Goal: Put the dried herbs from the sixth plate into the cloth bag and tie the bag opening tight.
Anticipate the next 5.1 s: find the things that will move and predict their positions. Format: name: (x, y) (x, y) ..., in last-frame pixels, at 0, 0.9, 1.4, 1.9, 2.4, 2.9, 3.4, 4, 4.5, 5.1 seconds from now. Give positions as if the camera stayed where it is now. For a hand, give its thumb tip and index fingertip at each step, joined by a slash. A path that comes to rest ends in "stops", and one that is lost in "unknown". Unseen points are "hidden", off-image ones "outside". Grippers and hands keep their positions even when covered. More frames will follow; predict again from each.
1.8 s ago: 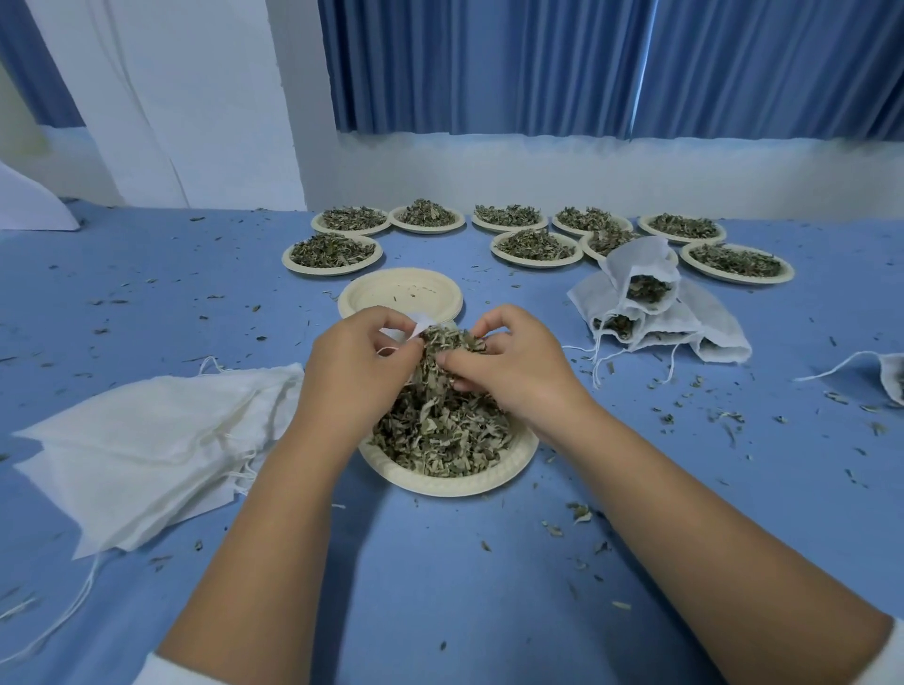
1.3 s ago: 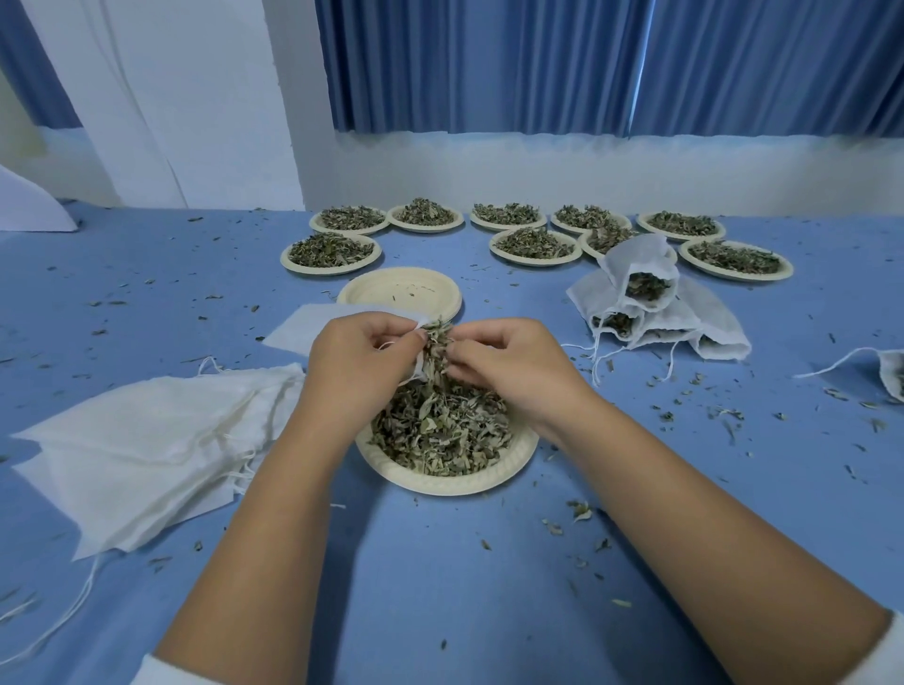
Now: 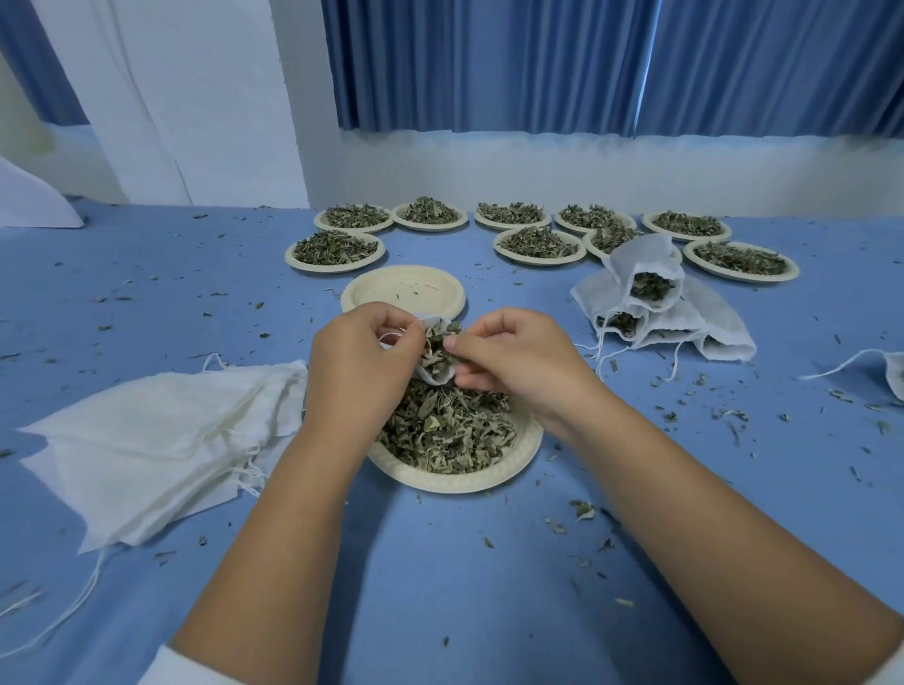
white cloth drawstring bag: (432, 362) (427, 364) (425, 359) (434, 368) (414, 349) (414, 340) (416, 352) (316, 354) (315, 357) (424, 369)
dried green herbs: (436, 346) (434, 351) (443, 424) (443, 424) (436, 413) (442, 375) (452, 349) (460, 360) (464, 350) (454, 349)
left hand: (419, 320)/(423, 332) (419, 317)/(428, 329) (415, 315)/(423, 326) (431, 325)/(437, 335) (386, 316)/(394, 324) (386, 315)/(394, 324) (394, 316)/(399, 329) (436, 335)/(441, 350) (440, 336)/(442, 345) (433, 323)/(437, 328)
right hand: (440, 340)/(459, 341) (440, 346)/(428, 336) (444, 342)/(462, 325) (448, 342)/(452, 337) (415, 424)/(420, 387) (432, 384)/(442, 362) (454, 348)/(472, 329) (434, 373)/(431, 368) (446, 356)/(449, 339) (440, 337)/(460, 326)

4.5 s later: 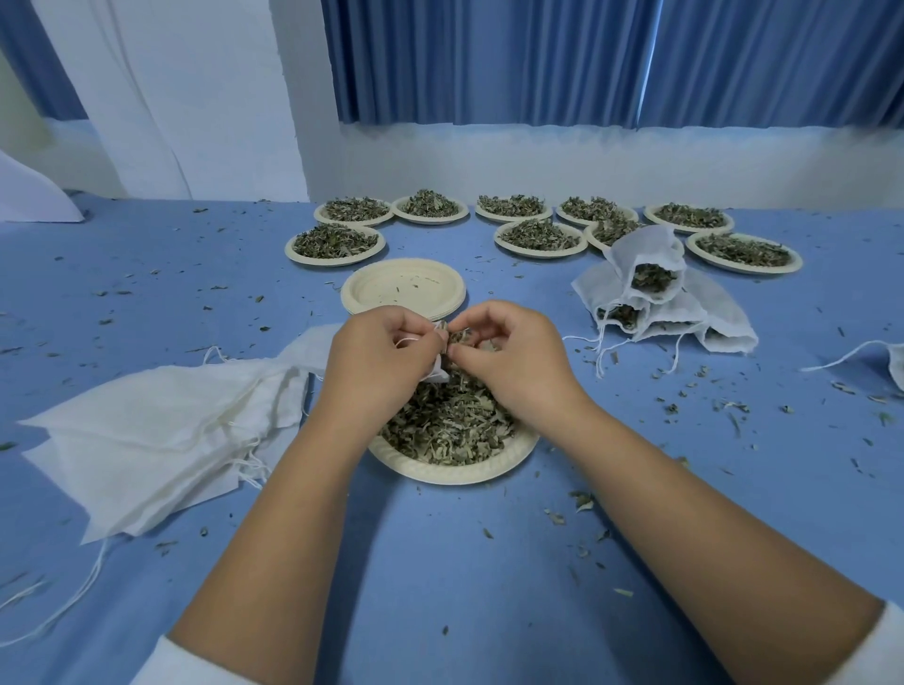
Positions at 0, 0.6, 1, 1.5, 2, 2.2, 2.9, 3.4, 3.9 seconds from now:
white cloth drawstring bag: (314, 349) (423, 361) (428, 367) (424, 359) (427, 360) (429, 353) (427, 361) (436, 349) (438, 351)
dried green herbs: (463, 342) (453, 341) (456, 339) (444, 329) (448, 337) (447, 325) (445, 419) stops
left hand: (439, 328)/(441, 337) (432, 315)/(436, 320) (440, 320)/(445, 325) (420, 306)/(424, 316) (437, 311)/(437, 320) (427, 308)/(430, 326) (422, 316)/(432, 322) (425, 313)/(422, 322) (426, 318)/(433, 324)
right hand: (446, 348)/(448, 331) (439, 329)/(459, 318) (441, 347)/(448, 336) (445, 325)/(466, 327) (447, 316)/(452, 320) (453, 310)/(454, 311) (438, 341)/(432, 332) (464, 336)/(460, 334) (460, 355)/(454, 352)

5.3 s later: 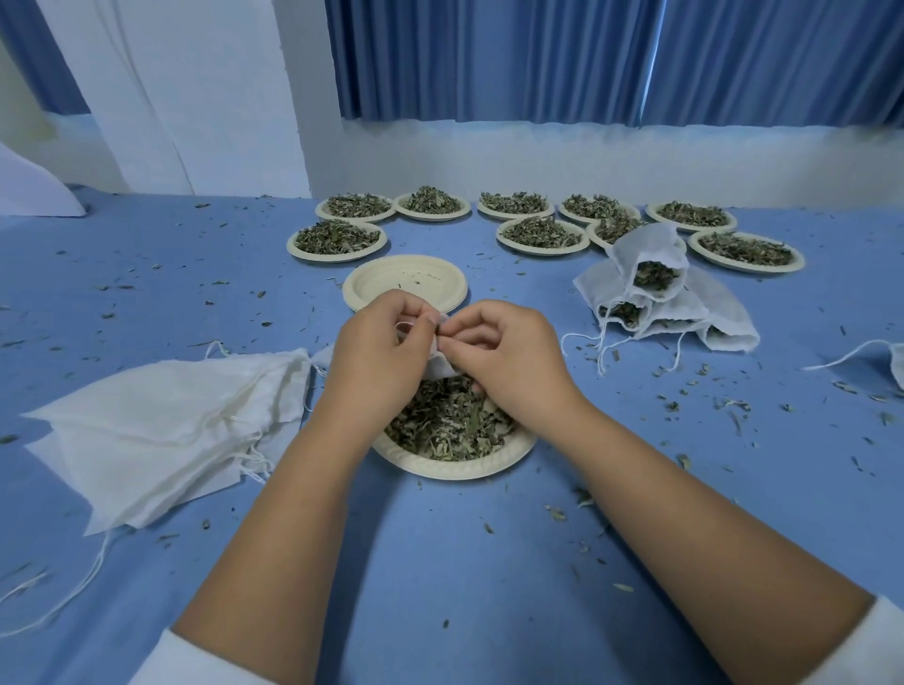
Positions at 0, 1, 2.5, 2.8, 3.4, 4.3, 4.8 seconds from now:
white cloth drawstring bag: (436, 359) (414, 331) (333, 325) (317, 349) (428, 357) (437, 361) (437, 357)
dried green herbs: (449, 418) (446, 362) (461, 357) (454, 348) (451, 353) (458, 350) (447, 338)
left hand: (427, 310)/(438, 319) (386, 299)/(394, 308) (447, 326)/(455, 334) (427, 314)/(435, 324) (425, 307)/(439, 314) stops
right hand: (438, 342)/(442, 338) (440, 368)/(446, 345) (463, 352)/(463, 374) (453, 317)/(449, 321) (436, 329)/(426, 333) (445, 321)/(461, 332) (459, 330)/(458, 321)

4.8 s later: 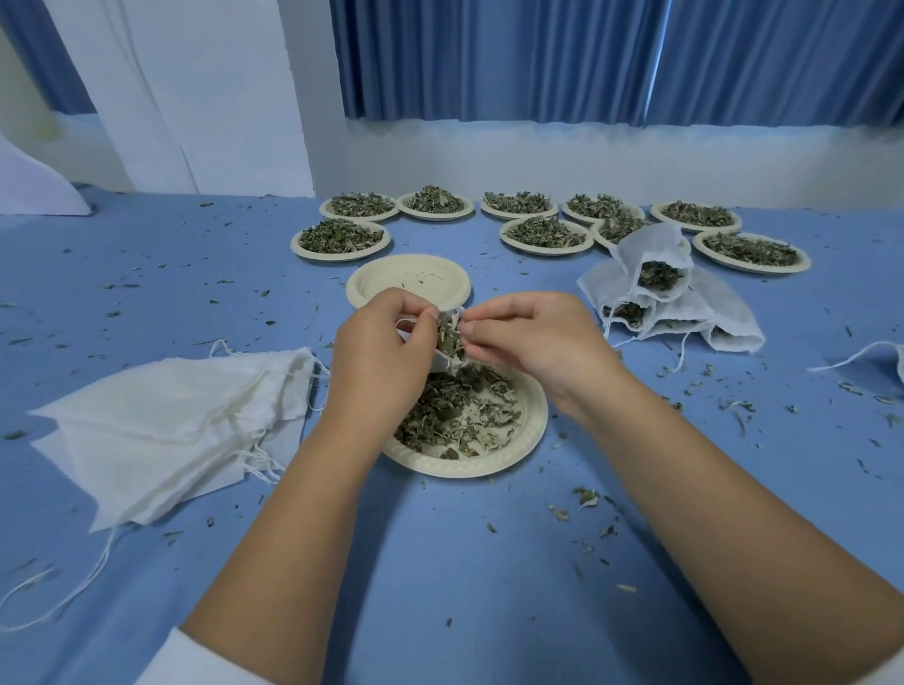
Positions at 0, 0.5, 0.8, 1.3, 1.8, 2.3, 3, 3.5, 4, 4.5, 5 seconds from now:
white cloth drawstring bag: (441, 356) (447, 363) (463, 363) (449, 346) (448, 356) (447, 360) (373, 301) (420, 325) stops
dried green herbs: (451, 338) (460, 346) (474, 357) (452, 345) (452, 336) (456, 419) (456, 419) (436, 398) (436, 400) (447, 390) (449, 391)
left hand: (430, 304)/(438, 313) (446, 305)/(457, 313) (466, 316)/(473, 325) (433, 302)/(441, 308) (442, 309)/(449, 314) (444, 311)/(451, 317) (464, 310)/(473, 322) (380, 281)/(388, 286) (384, 282)/(392, 287) (387, 284)/(397, 289) (392, 284)/(399, 291)
right hand: (463, 329)/(462, 320) (447, 343)/(439, 342) (464, 339)/(463, 341) (458, 330)/(461, 341) (452, 342)/(460, 333) (448, 350)/(441, 350) (452, 348)/(459, 359) (415, 394)/(424, 366) (423, 402)/(407, 377) (428, 397)/(411, 371) (431, 423)/(429, 368)

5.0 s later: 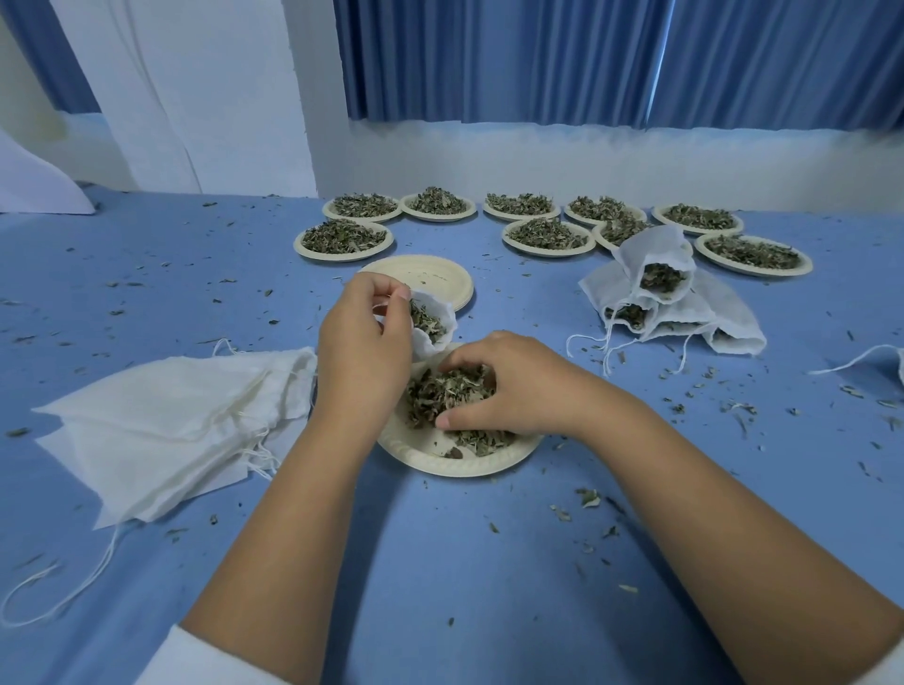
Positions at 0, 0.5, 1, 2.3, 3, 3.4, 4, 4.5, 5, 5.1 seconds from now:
white cloth drawstring bag: (431, 326) (434, 326) (432, 326) (338, 350) (334, 334) (444, 343) (358, 344) (448, 331) (445, 349) (443, 349)
dried green herbs: (452, 391) (436, 392) (449, 391) (482, 353) (459, 353) (459, 353) (472, 370) (460, 348) stops
left hand: (396, 284)/(403, 291) (402, 290)/(409, 295) (397, 286)/(406, 292) (452, 315)/(464, 326) (441, 310)/(454, 320) (436, 306)/(451, 313) (453, 322)/(455, 332) (432, 313)/(434, 323) (436, 303)/(447, 312) (434, 303)/(447, 311)
right hand: (434, 423)/(432, 368) (395, 401)/(411, 376) (436, 398)/(421, 383) (465, 356)/(457, 345) (455, 349)/(468, 326) (447, 343)/(438, 340) (451, 344)/(452, 345) (472, 349)/(484, 341) (442, 333)/(452, 329) (439, 335)/(434, 337)

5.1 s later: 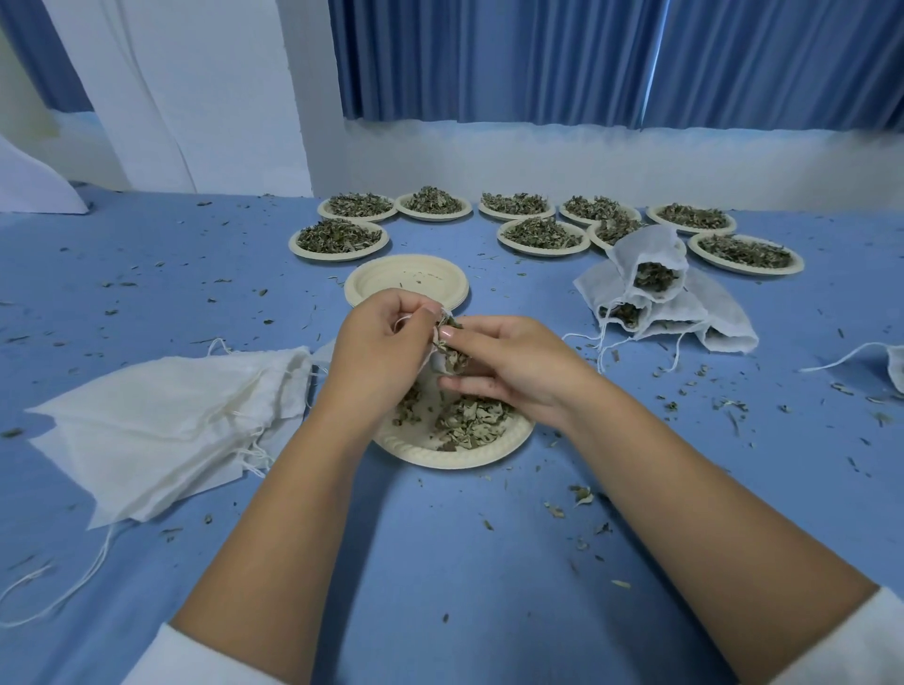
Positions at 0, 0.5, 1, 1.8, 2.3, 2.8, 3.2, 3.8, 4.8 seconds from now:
white cloth drawstring bag: (438, 347) (465, 348) (448, 329) (436, 340) (430, 349) (451, 346) (456, 351) (405, 312) (413, 313)
beige paper plate with herbs: (449, 407) (449, 407) (449, 407) (449, 407) (449, 407) (449, 407) (449, 407) (421, 395) (461, 404)
dried green herbs: (451, 345) (474, 354) (442, 406) (442, 406) (442, 406) (442, 406) (442, 406) (437, 410) (467, 421)
left hand: (428, 302)/(442, 310) (461, 313)/(470, 321) (422, 298)/(433, 306) (423, 295)/(431, 305) (423, 295)/(437, 305) (441, 296)/(450, 309) (451, 305)/(464, 318) (364, 265)/(377, 272) (373, 266)/(384, 272)
right hand: (434, 334)/(429, 336) (456, 341)/(466, 341) (424, 349)/(442, 317) (445, 339)/(447, 332) (430, 333)/(428, 324) (438, 332)/(443, 317) (430, 342)/(434, 344) (459, 361)/(448, 393) (496, 366)/(456, 379)

